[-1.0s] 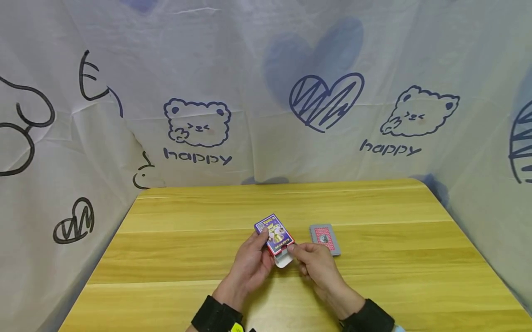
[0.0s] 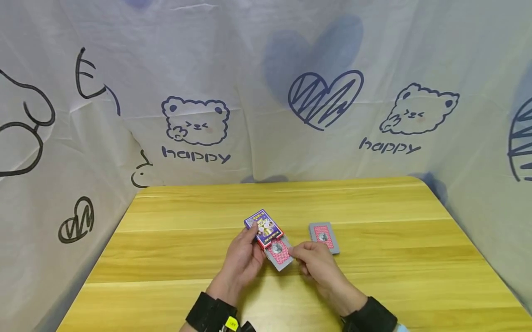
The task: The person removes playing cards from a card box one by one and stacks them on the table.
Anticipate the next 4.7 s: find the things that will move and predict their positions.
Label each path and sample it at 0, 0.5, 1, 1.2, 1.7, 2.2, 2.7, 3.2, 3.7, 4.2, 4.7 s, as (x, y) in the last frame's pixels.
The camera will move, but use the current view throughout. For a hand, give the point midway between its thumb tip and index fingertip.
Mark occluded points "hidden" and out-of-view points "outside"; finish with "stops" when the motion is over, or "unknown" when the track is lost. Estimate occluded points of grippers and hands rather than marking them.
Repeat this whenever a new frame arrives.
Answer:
red-backed playing card: (278, 252) (280, 255) (281, 255) (291, 248) (326, 227) (324, 234) stops
right hand: (287, 250) (287, 247) (290, 251) (301, 243) (335, 231) (330, 236) (333, 239) (331, 240) (330, 237) (300, 237) (282, 244)

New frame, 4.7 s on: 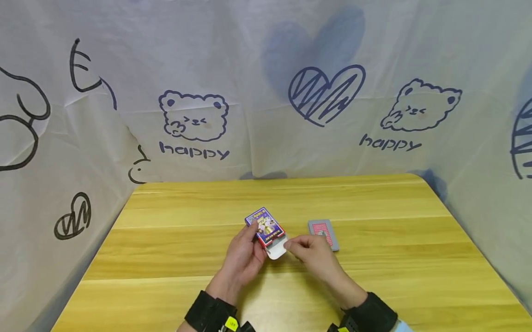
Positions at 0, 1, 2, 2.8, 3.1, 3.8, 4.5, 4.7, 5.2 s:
purple playing card box: (265, 228) (272, 230) (267, 227) (264, 226) (261, 226) (250, 221) stops
red-backed playing card: hidden (282, 248) (280, 247) (277, 251) (277, 252) (280, 252) (327, 220) (328, 226) (324, 232)
left hand: (257, 217) (264, 219) (259, 217) (256, 217) (254, 216) (244, 212) stops
right hand: (282, 241) (285, 244) (286, 243) (285, 245) (284, 247) (290, 248) (332, 227) (334, 232) (331, 236)

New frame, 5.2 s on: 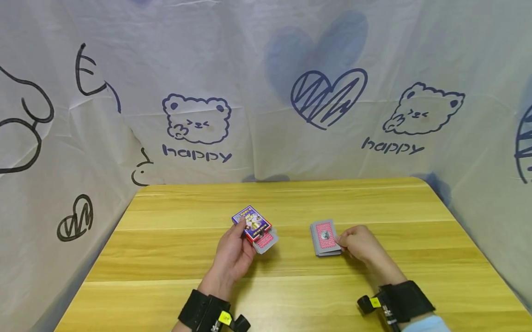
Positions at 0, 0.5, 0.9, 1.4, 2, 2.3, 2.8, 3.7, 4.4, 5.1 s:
purple playing card box: (252, 224) (252, 224) (253, 224) (253, 224) (263, 230) (264, 229) (267, 232) (268, 232) (261, 229) (265, 230)
red-backed playing card: (265, 241) (265, 240) (266, 241) (265, 242) (275, 249) (275, 249) (278, 251) (277, 255) (275, 252) (279, 256)
left hand: (245, 215) (245, 215) (245, 214) (246, 215) (255, 219) (255, 219) (259, 221) (260, 221) (254, 218) (256, 219)
right hand: (333, 240) (332, 242) (335, 242) (335, 242) (308, 237) (292, 244) (287, 249) (285, 251) stops

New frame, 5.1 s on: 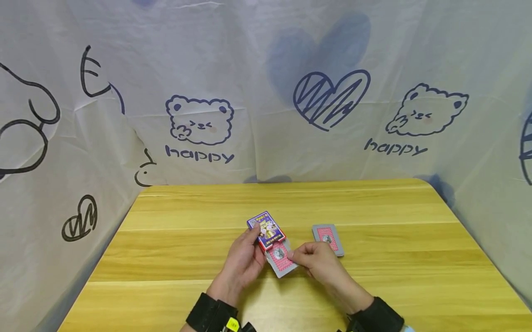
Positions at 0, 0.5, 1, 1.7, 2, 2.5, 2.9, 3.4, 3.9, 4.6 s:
purple playing card box: (267, 231) (264, 230) (255, 228) (255, 228) (256, 228) (257, 228) (258, 228) (258, 229) (267, 233) (272, 234)
red-backed playing card: (281, 257) (281, 259) (294, 263) (329, 236) stops
left hand: (258, 220) (256, 219) (247, 217) (248, 216) (249, 216) (249, 216) (249, 216) (251, 218) (259, 220) (265, 222)
right hand: (286, 252) (288, 256) (304, 257) (335, 239) (334, 240) (334, 244) (335, 244) (330, 238) (289, 243) (286, 246)

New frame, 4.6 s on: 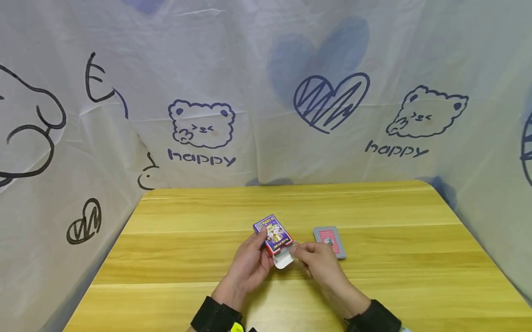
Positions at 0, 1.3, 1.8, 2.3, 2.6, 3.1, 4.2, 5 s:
purple playing card box: (274, 236) (276, 236) (277, 237) (271, 233) (271, 233) (270, 233) (255, 228) (257, 227)
red-backed playing card: hidden (285, 252) (285, 255) (282, 253) (282, 254) (281, 258) (301, 248) (329, 237)
left hand: (267, 224) (269, 225) (270, 226) (264, 223) (264, 223) (263, 223) (248, 218) (250, 218)
right hand: (287, 247) (290, 248) (290, 248) (290, 249) (288, 248) (288, 252) (313, 251) (336, 243)

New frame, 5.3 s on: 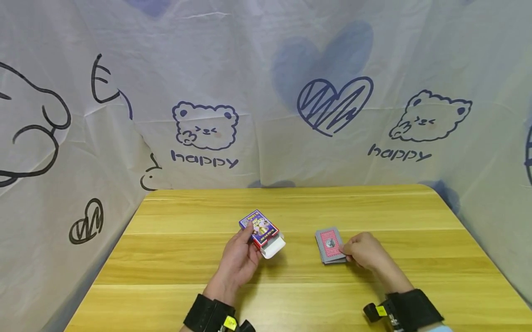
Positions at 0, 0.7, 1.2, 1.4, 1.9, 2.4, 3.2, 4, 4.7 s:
purple playing card box: (259, 230) (259, 229) (260, 230) (261, 230) (268, 235) (273, 237) (280, 239) (276, 236) (273, 234)
left hand: (252, 220) (252, 219) (253, 220) (253, 220) (261, 224) (267, 225) (275, 230) (271, 227) (267, 225)
right hand: (338, 249) (341, 249) (340, 250) (339, 247) (300, 244) (288, 249) (292, 248) stops

